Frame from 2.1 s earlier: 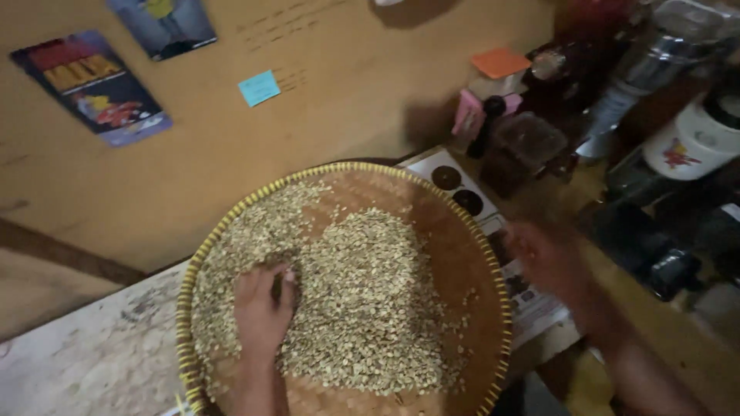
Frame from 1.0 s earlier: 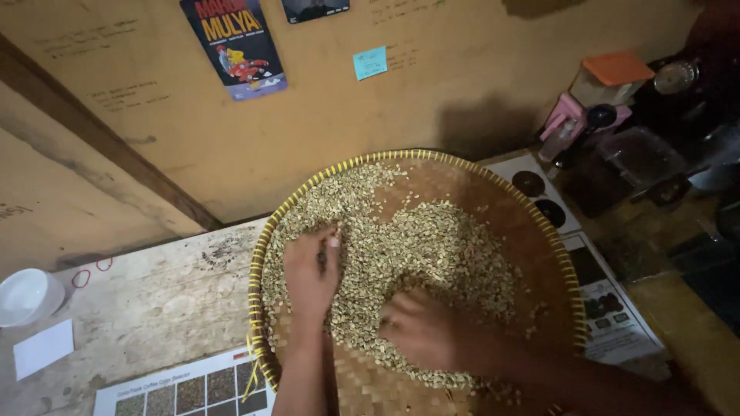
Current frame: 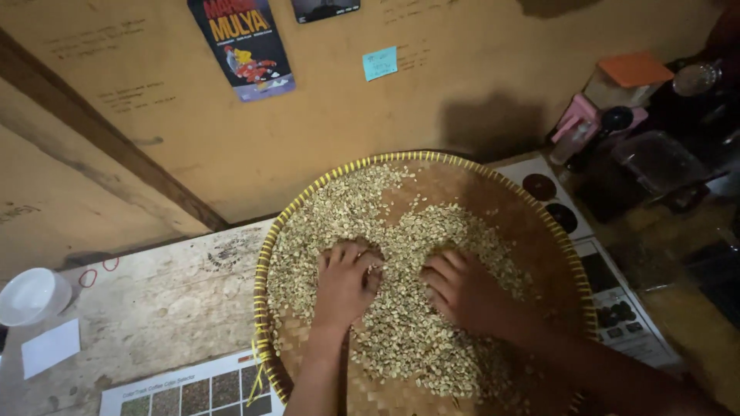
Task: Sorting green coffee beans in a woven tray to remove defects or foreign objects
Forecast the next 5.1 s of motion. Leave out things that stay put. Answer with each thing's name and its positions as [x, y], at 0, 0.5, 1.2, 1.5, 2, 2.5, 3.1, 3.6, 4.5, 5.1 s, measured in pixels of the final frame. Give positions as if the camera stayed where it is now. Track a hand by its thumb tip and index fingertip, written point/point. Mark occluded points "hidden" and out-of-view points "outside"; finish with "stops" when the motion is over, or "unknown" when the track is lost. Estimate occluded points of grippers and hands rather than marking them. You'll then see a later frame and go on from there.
left hand: [378, 270]/[378, 264] [396, 289]/[393, 276] [337, 262]/[321, 240] [360, 271]/[356, 254] [362, 263]/[360, 257] [361, 264]/[362, 257] [373, 265]/[365, 254] [407, 275]/[405, 262] [328, 253]/[334, 240] [329, 252]/[333, 240]
right hand: [427, 293]/[423, 280] [435, 269]/[427, 262] [410, 321]/[401, 305] [403, 331]/[392, 315] [396, 343]/[389, 327] [432, 283]/[429, 287] [431, 278]/[428, 266] [425, 249]/[427, 218] [400, 400]/[364, 362] [357, 276]/[347, 245]

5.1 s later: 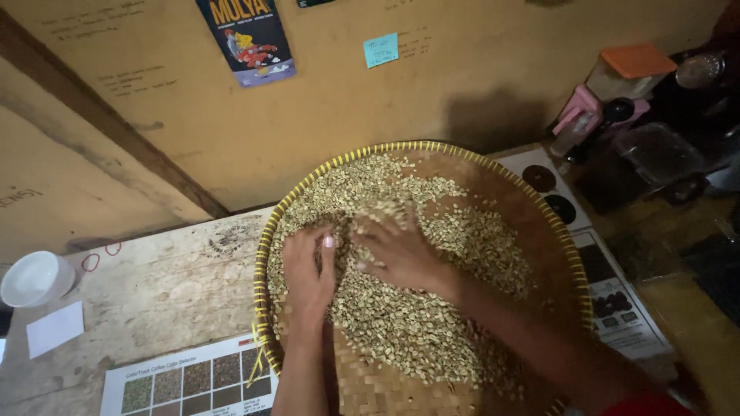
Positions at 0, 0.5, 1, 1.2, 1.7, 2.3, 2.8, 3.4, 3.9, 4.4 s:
pile of green coffee beans: [395, 257] [396, 257] [400, 257] [400, 256] [396, 254] [397, 248] [398, 246] [401, 241] [404, 259] [397, 254]
left hand: [329, 239]/[332, 228] [342, 236]/[335, 228] [380, 267]/[381, 246] [369, 261]/[371, 247] [352, 245]/[351, 234] [328, 238]/[324, 229] [332, 239]/[331, 229] [332, 235]/[332, 228] [334, 239]/[333, 230] [344, 240]/[344, 231]
right hand: [356, 263]/[346, 233] [420, 311]/[410, 273] [425, 317]/[414, 284] [427, 301]/[416, 279] [402, 344]/[386, 318] [351, 266]/[345, 239] [414, 282]/[418, 244] [387, 377]/[356, 348] [373, 257]/[365, 233] [415, 331]/[407, 330]

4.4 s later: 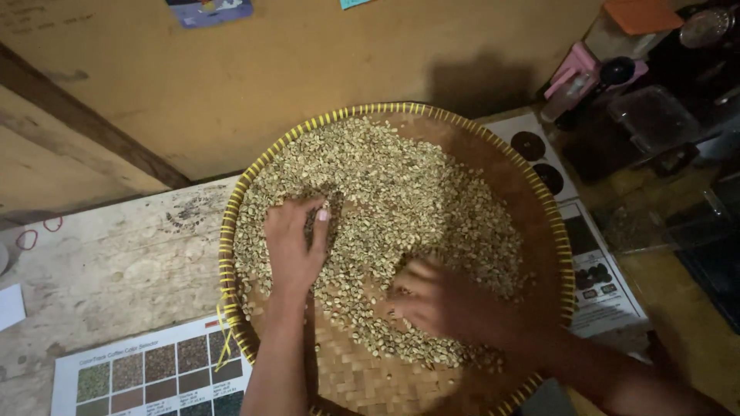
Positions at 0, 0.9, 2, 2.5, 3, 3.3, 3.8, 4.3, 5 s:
pile of green coffee beans: [379, 229] [375, 238] [380, 241] stops
right hand: [397, 309]/[390, 308] [429, 262]/[425, 238] [409, 202]/[402, 200] [401, 199]/[403, 199] [398, 200]/[403, 198] [392, 199]/[403, 200] [404, 197]/[408, 195] [684, 219]/[696, 219] [515, 212]/[497, 192]

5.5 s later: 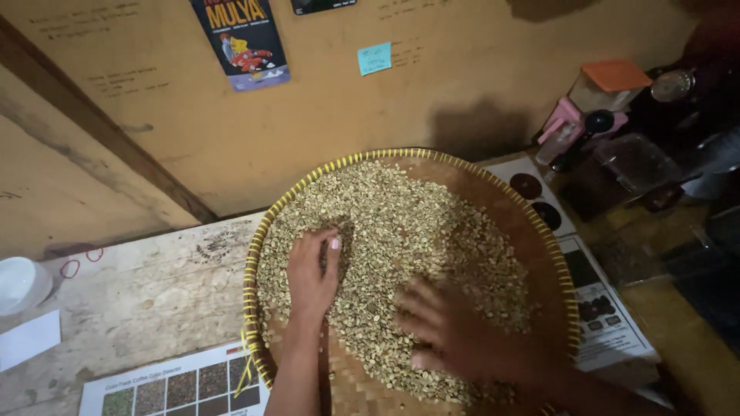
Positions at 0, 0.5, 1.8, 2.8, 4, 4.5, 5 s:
left hand: [337, 242]/[337, 234] [333, 241]/[333, 232] [320, 241]/[323, 230] [363, 264]/[363, 247] [318, 241]/[319, 230] [286, 240]/[289, 231] [295, 239]/[298, 230]
right hand: [410, 355]/[393, 319] [377, 287]/[369, 254] [367, 283]/[357, 260] [413, 310]/[424, 310] [323, 288]/[332, 262] [300, 351]/[306, 336] [299, 279]/[294, 250]

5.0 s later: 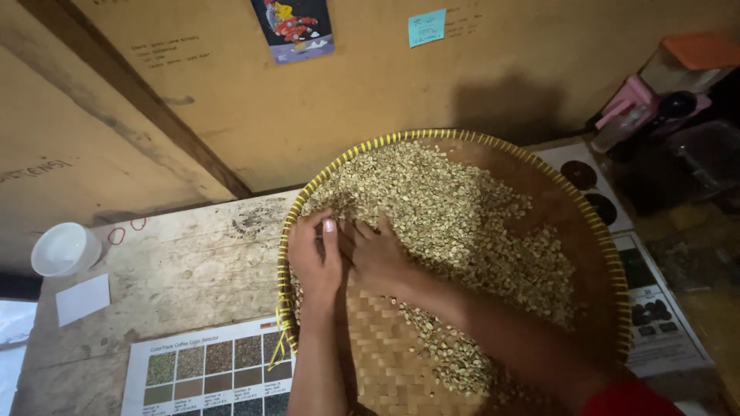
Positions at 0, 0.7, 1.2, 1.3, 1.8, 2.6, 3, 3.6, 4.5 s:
left hand: [330, 223]/[332, 214] [342, 224]/[344, 214] [352, 221]/[353, 212] [392, 245]/[392, 229] [407, 259]/[407, 244] [386, 259]/[387, 246] [388, 259]/[389, 245] [391, 254]/[395, 241] [394, 238]/[381, 209]
right hand: [332, 263]/[326, 232] [423, 341]/[409, 316] [424, 335]/[409, 311] [429, 322]/[425, 316] [448, 263]/[446, 264] [431, 250]/[432, 252] [443, 258]/[441, 259] [711, 251]/[706, 244] [438, 353]/[417, 325]

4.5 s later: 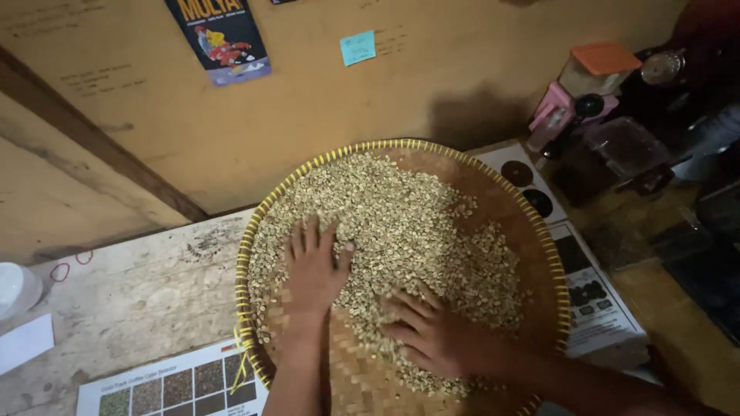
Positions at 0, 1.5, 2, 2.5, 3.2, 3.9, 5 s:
right hand: [400, 352]/[378, 327] [400, 326]/[384, 294] [365, 352]/[343, 324] [410, 280]/[398, 275] [400, 316]/[393, 310] [397, 338]/[404, 343] [555, 253]/[554, 235]

